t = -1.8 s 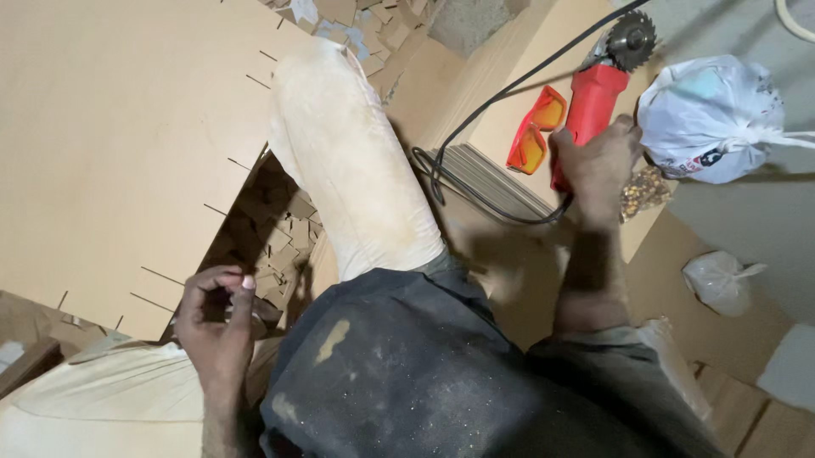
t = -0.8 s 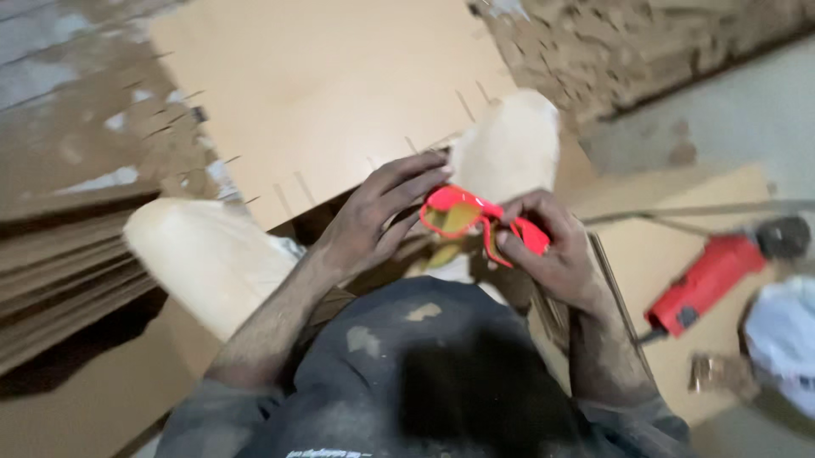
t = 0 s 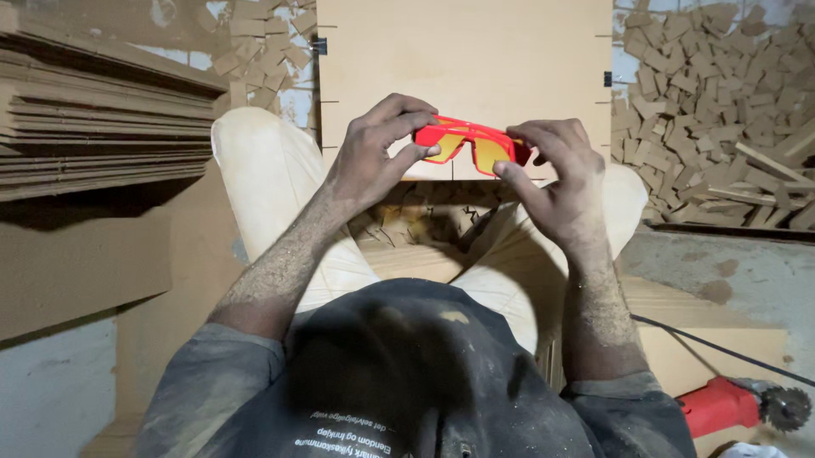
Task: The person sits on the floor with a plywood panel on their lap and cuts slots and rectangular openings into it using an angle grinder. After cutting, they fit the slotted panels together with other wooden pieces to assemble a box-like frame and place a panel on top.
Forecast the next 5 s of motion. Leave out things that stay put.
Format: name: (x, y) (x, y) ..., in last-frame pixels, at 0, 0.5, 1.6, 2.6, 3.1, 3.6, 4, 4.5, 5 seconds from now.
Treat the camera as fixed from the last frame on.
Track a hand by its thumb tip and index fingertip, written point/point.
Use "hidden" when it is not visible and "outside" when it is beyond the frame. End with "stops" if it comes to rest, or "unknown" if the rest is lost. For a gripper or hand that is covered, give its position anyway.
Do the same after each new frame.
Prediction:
red safety glasses with yellow lenses: (469, 144) (473, 154) (446, 151) (459, 115) (458, 142) (457, 160) (465, 128) (490, 121) (538, 233)
left hand: (429, 149)/(434, 124) (429, 156)/(444, 123) (425, 105)/(417, 86) (463, 134)/(461, 102) (447, 167)/(426, 77) (426, 125)/(433, 122) (431, 91)/(430, 103) (452, 91)/(454, 71) (501, 288)/(510, 191)
right hand: (507, 164)/(517, 141) (515, 165)/(525, 163) (468, 202)/(473, 199) (476, 195)/(471, 179) (475, 214)/(472, 201) (544, 161)/(538, 161) (552, 108)/(543, 111) (587, 135)/(593, 116) (685, 191)/(672, 198)

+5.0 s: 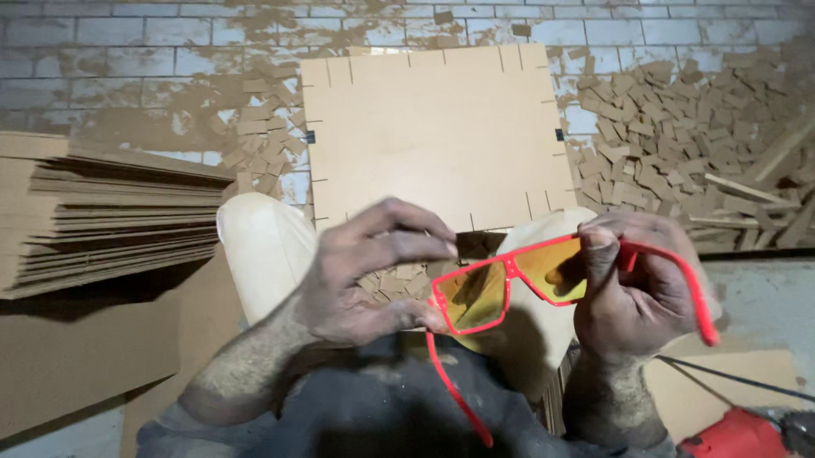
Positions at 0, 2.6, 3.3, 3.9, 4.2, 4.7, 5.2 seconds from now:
left hand: (442, 329)/(450, 247) outside (397, 324)/(398, 291) (399, 297)/(383, 268) (381, 269)/(356, 241) (327, 227)/(314, 207) (338, 221)/(327, 199)
right hand: (600, 230)/(595, 237) (628, 453)/(650, 415) (501, 407)/(508, 398) (520, 277)/(526, 270) (539, 256)/(555, 239) (555, 227)/(567, 218) (568, 231)/(585, 224)

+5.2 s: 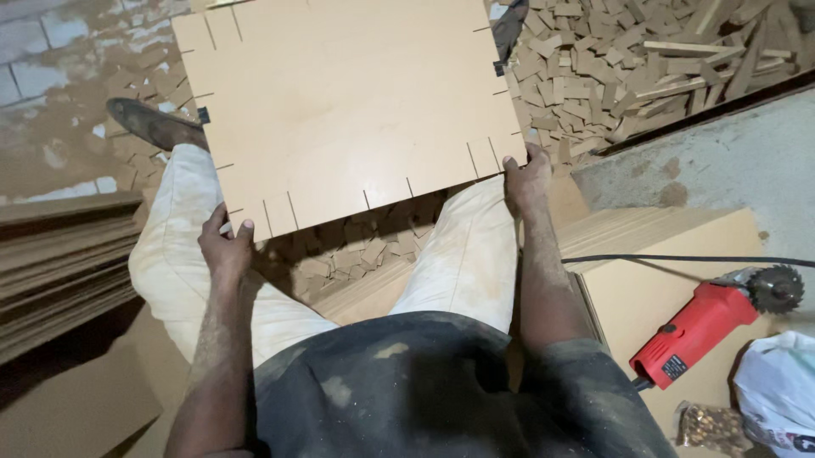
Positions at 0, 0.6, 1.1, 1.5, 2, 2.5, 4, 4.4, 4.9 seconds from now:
red angle grinder: (707, 322) (707, 320) (698, 369) (598, 291) (486, 165) (495, 104) (513, 9) stops
slotted plywood panel with binder clips: (353, 97) (353, 97) (353, 97) (353, 97) (353, 97) (353, 97) (343, 76) stops
left hand: (251, 216)/(229, 196) (355, 245)/(342, 225) (376, 260)/(372, 252) (461, 316)/(460, 288) (449, 268)/(445, 217) (474, 205)/(472, 161) (444, 188)/(447, 135) stops
right hand: (503, 151)/(519, 137) (645, 337)/(703, 361) (618, 389)/(645, 385) (544, 346)/(554, 299) (469, 210)/(479, 155) (474, 131)/(475, 116) (496, 37)/(499, 18) (493, 40)/(498, 21) (496, 39)/(498, 25)

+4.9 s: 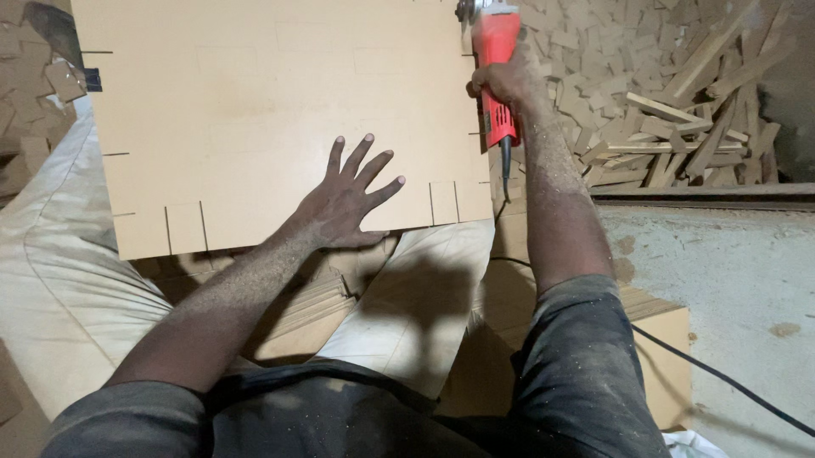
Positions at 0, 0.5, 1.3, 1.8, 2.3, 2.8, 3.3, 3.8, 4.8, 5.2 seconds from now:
red angle grinder: (497, 51) (512, 103) (506, 194) (505, 188) (502, 191) (511, 219) (507, 262) (425, 315) (159, 142) (171, 139)
slotted plywood panel with binder clips: (287, 74) (283, 88) (280, 113) (282, 112) (281, 110) (278, 112) (305, 95) (302, 152) (232, 176) (231, 179)
left hand: (386, 240)/(399, 177) (380, 239)/(399, 175) (384, 241)/(397, 179) (385, 242)/(398, 179) (385, 242)/(398, 181) (385, 243)/(390, 179) (145, 236)/(106, 200) (218, 310)/(199, 275) (226, 343)/(201, 290) (224, 345)/(197, 292)
right hand: (474, 83)/(479, 66) (490, 129)/(495, 111) (485, 221)/(504, 194) (486, 218)/(501, 189) (482, 226)/(498, 205) (492, 242)/(504, 219) (484, 284)/(490, 263) (404, 344)/(409, 320) (156, 177)/(162, 158) (169, 175)/(178, 154)

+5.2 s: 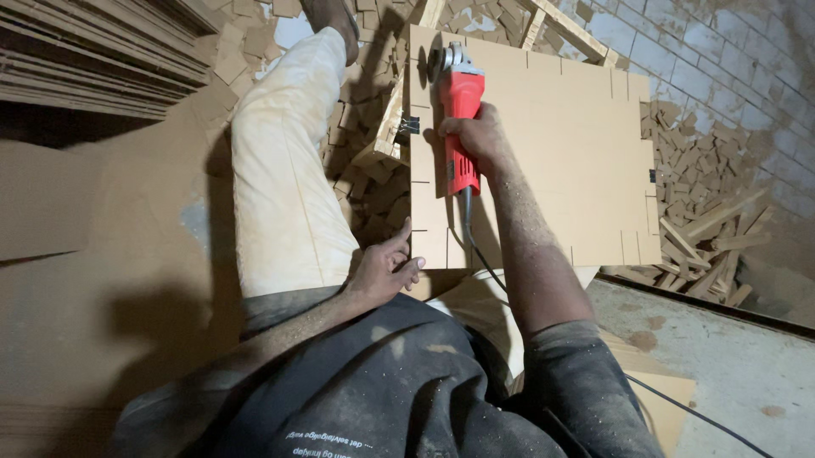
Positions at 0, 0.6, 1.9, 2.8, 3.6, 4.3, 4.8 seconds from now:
red angle grinder: (461, 106) (459, 105) (463, 235) (460, 253) (496, 220) stops
left hand: (422, 263)/(410, 216) (421, 261)/(410, 218) (417, 255)/(413, 253) (415, 255)/(412, 252) (382, 243)/(380, 244) stops
right hand: (445, 127)/(450, 116) (435, 130)/(446, 133) (445, 257)/(451, 234) (442, 279)/(443, 260) (480, 243)/(486, 220) (467, 241)/(487, 225) (469, 242)/(482, 218)

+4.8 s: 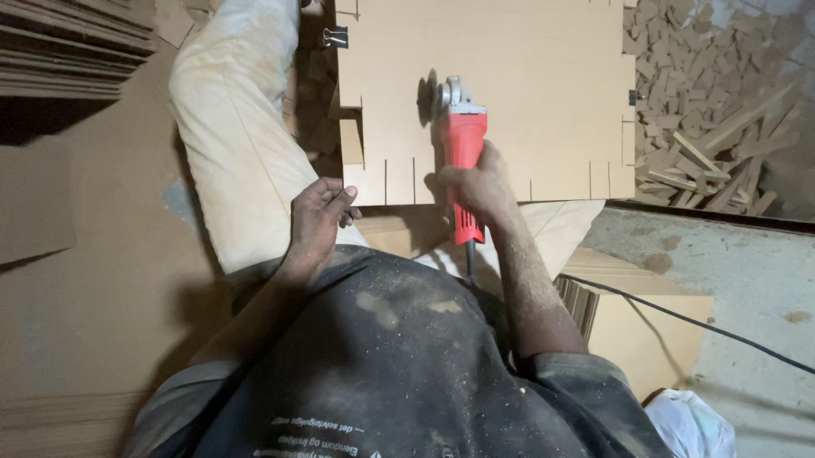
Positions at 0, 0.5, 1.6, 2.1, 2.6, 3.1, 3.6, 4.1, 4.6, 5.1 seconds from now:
red angle grinder: (465, 146) (508, 147) (511, 142) (509, 73) (509, 69) (496, 76) (464, 61) (459, 61) (509, 92) (490, 70)
slotted plywood panel with binder clips: (490, 73) (491, 72) (492, 70) (493, 67) (494, 68) (494, 67) (492, 63) (490, 64) (469, 75) (454, 87)
left hand: (353, 189)/(353, 192) (349, 188)/(348, 187) (350, 188)/(349, 187) (351, 187)/(352, 190) (351, 186)/(352, 189) (353, 185)/(354, 188) (354, 186)/(354, 187) (353, 186)/(354, 189) (324, 207)/(326, 204) (303, 217)/(304, 219)
right hand: (442, 175)/(455, 148) (490, 172)/(499, 147) (492, 165)/(501, 138) (490, 100)/(497, 73) (494, 91)/(497, 80) (477, 101)/(481, 77) (446, 89)/(452, 70) (435, 91)/(441, 84) (490, 114)/(498, 90) (473, 97)/(477, 73)

